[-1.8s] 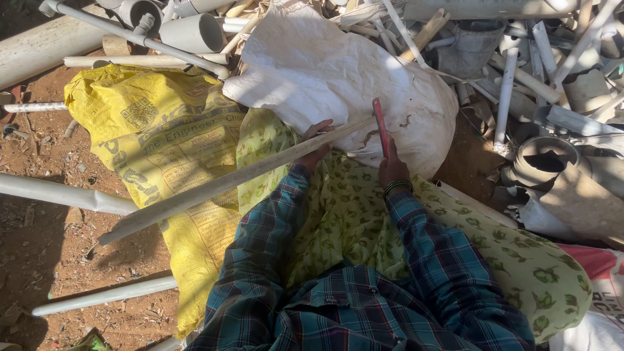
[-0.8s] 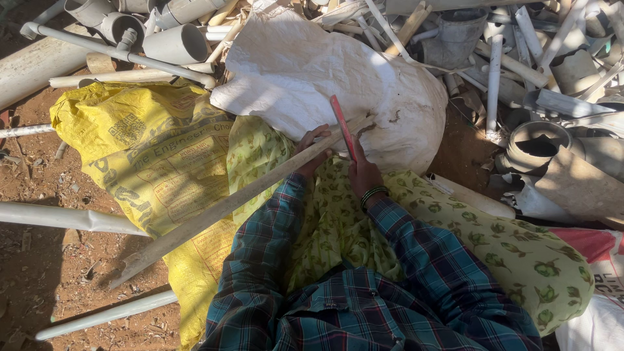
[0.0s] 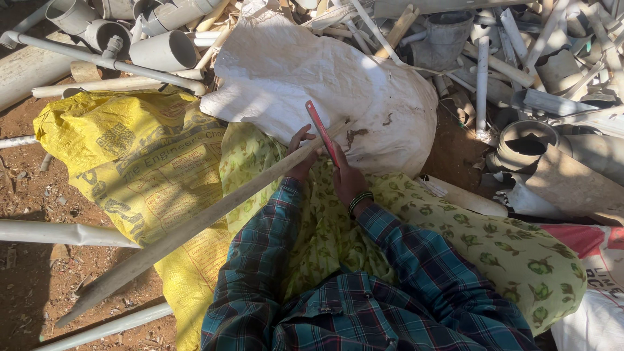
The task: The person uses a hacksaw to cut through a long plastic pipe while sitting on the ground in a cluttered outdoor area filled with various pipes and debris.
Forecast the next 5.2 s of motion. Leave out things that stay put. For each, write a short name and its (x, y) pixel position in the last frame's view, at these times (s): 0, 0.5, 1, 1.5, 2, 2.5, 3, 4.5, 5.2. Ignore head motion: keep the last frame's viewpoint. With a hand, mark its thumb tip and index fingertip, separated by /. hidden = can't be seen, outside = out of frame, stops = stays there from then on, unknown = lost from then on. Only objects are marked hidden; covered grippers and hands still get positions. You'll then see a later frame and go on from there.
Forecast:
long off-white plastic pipe: (207, 216) (200, 182) (200, 176) (204, 166) (214, 165) (226, 173) (230, 172) (213, 158) (222, 162)
red hacksaw blade: (323, 134) (317, 132) (336, 133) (349, 130) (352, 131) (355, 133) (349, 135) (317, 136) (354, 131)
left hand: (321, 148)/(307, 125) (312, 145)/(297, 122) (299, 142)/(295, 124) (292, 141)/(287, 125) (296, 141)/(290, 130) (309, 144)/(306, 136) (311, 145)/(305, 135) (307, 139)/(300, 130) (313, 144)/(305, 134)
right hand: (340, 165)/(344, 138) (338, 168)/(342, 139) (342, 164)/(349, 137) (348, 162)/(355, 137) (351, 163)/(359, 137) (355, 163)/(362, 136) (352, 167)/(358, 140) (342, 168)/(346, 141) (355, 162)/(364, 137)

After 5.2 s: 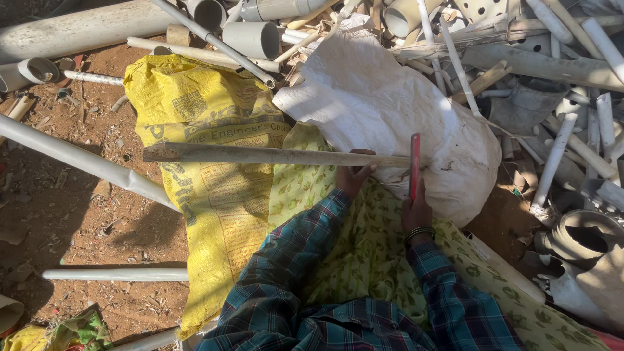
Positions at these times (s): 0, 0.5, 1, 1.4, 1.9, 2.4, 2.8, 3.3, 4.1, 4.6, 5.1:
long off-white plastic pipe: (286, 156) (282, 156) (283, 153) (287, 157) (285, 161) (285, 164) (284, 166) (288, 172) (293, 169) (290, 172) (295, 175)
red hacksaw blade: (414, 166) (400, 165) (390, 164) (397, 162) (395, 162) (385, 158) (383, 159) (400, 158) (382, 161) (394, 162) (417, 166)
right hand: (406, 196)/(423, 174) (399, 200)/(414, 175) (399, 200)/(411, 176) (399, 197)/(412, 173) (401, 197)/(412, 172) (395, 194)/(406, 170) (395, 193)/(408, 170) (400, 193)/(416, 170) (391, 195)/(403, 173) (400, 198)/(413, 176) (411, 195)/(427, 175)

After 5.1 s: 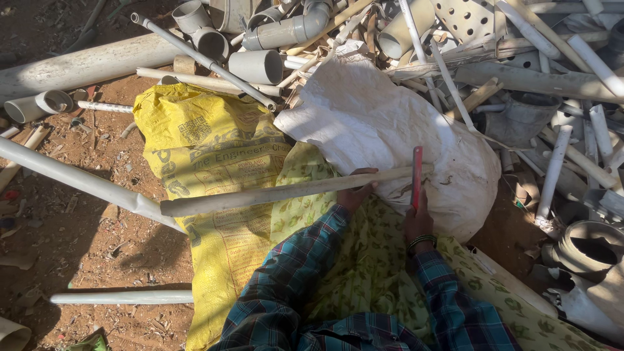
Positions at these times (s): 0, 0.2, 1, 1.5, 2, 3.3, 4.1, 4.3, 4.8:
long off-white plastic pipe: (296, 190) (297, 192) (294, 198) (296, 195) (295, 190) (290, 195) (276, 197) (277, 169) (271, 178)
red hacksaw blade: (416, 178) (413, 180) (424, 184) (415, 182) (402, 179) (400, 178) (411, 177) (384, 176) (414, 179)
left hand: (376, 183)/(374, 172) (378, 185)/(376, 173) (379, 188)/(378, 175) (379, 187)/(377, 175) (377, 186)/(374, 174) (373, 188)/(376, 174) (373, 182)/(369, 172) (362, 173)/(362, 172) (369, 183)/(369, 177)
right hand: (411, 207)/(426, 187) (408, 207)/(423, 185) (410, 209)/(425, 190) (409, 210)/(423, 190) (403, 212)/(417, 190) (402, 210)/(416, 188) (402, 206)/(418, 184) (391, 212)/(403, 189) (407, 210)/(423, 188)

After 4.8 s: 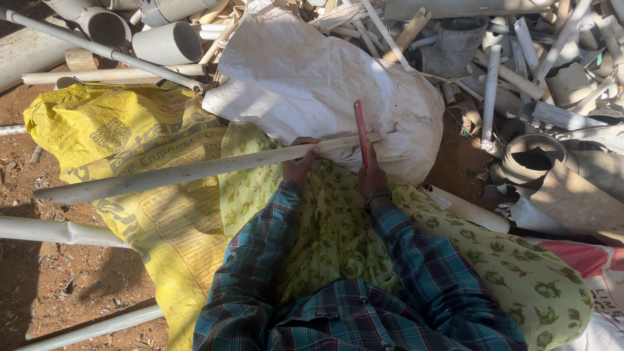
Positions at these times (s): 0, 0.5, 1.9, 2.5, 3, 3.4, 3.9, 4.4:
long off-white plastic pipe: (210, 168) (216, 168) (223, 179) (225, 181) (247, 179) (255, 173) (227, 178) (224, 167)
red hacksaw blade: (362, 133) (372, 138) (326, 132) (451, 153) (429, 176) (458, 219) (544, 261) outside
left hand: (317, 147)/(316, 142) (317, 149)/(315, 143) (314, 151)/(312, 140) (323, 152)/(321, 142) (330, 161)/(329, 149) (331, 164)/(331, 153) (343, 172)/(342, 164) (352, 176)/(349, 166)
right hand: (361, 165)/(372, 139) (364, 167)/(376, 144) (342, 167)/(345, 139) (440, 189)/(457, 167) (429, 216)/(437, 191) (441, 260)/(456, 243) (474, 300)/(490, 291) (577, 320)/(591, 312)

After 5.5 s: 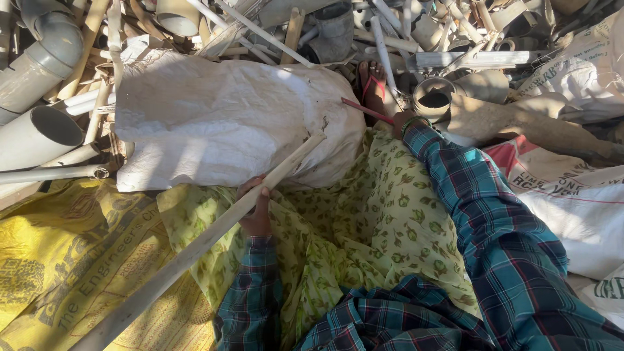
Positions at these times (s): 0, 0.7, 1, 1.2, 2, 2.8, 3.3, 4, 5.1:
long off-white plastic pipe: (200, 246) (249, 192) (244, 196) (245, 190) (245, 185) (243, 194) (230, 215) (201, 260) (163, 254)
red hacksaw blade: (368, 111) (410, 97) (410, 64) (377, 22) (350, 3) (353, 90) (376, 85) (289, 170) (299, 163)
grey pipe elbow fitting: (330, 34) (330, 34) (330, 34) (330, 34) outside (358, 57) (385, 70) stops
left hand: (265, 187)/(259, 180) (270, 175)/(265, 169) (267, 176)/(261, 170) (267, 174)/(261, 167) (269, 167)/(263, 160) (273, 168)/(267, 160) (281, 169)/(274, 160) (285, 176)/(277, 170) (263, 174)/(264, 173)
right hand: (387, 126)/(392, 117) (417, 111)/(419, 101) (413, 91)/(416, 87) (378, 49)/(382, 45) (368, 16)/(374, 7) (382, 88)/(378, 81) (378, 116)/(383, 103) (322, 194)/(320, 179) (324, 188)/(324, 178)

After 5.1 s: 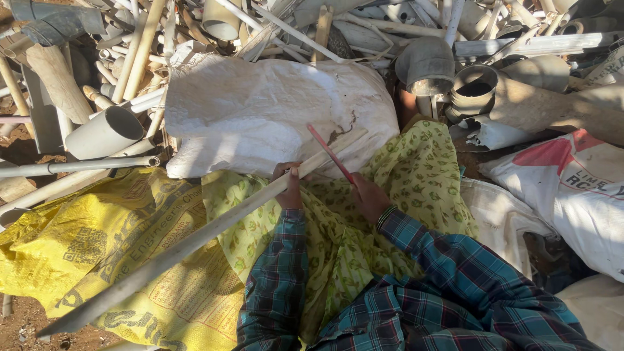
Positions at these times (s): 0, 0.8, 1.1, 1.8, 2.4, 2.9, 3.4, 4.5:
long off-white plastic pipe: (207, 232) (208, 245) (210, 242) (226, 237) (205, 222) (196, 212) (198, 187) (188, 187)
red hacksaw blade: (331, 154) (337, 152) (322, 158) (340, 152) (343, 143) (357, 143) (371, 129) (347, 135)
left hand: (295, 165)/(296, 164) (296, 168)/(296, 165) (298, 162)/(297, 161) (296, 164)/(295, 163) (300, 150)/(300, 149) (286, 148)/(285, 148) (296, 146)/(297, 149) (310, 145)/(308, 146)
right hand: (354, 180)/(354, 170) (362, 182)/(362, 177) (350, 185)/(351, 173) (350, 182)/(349, 171) (353, 177)/(351, 166) (366, 176)/(369, 161) (369, 167)/(372, 150) (364, 172)/(367, 156)

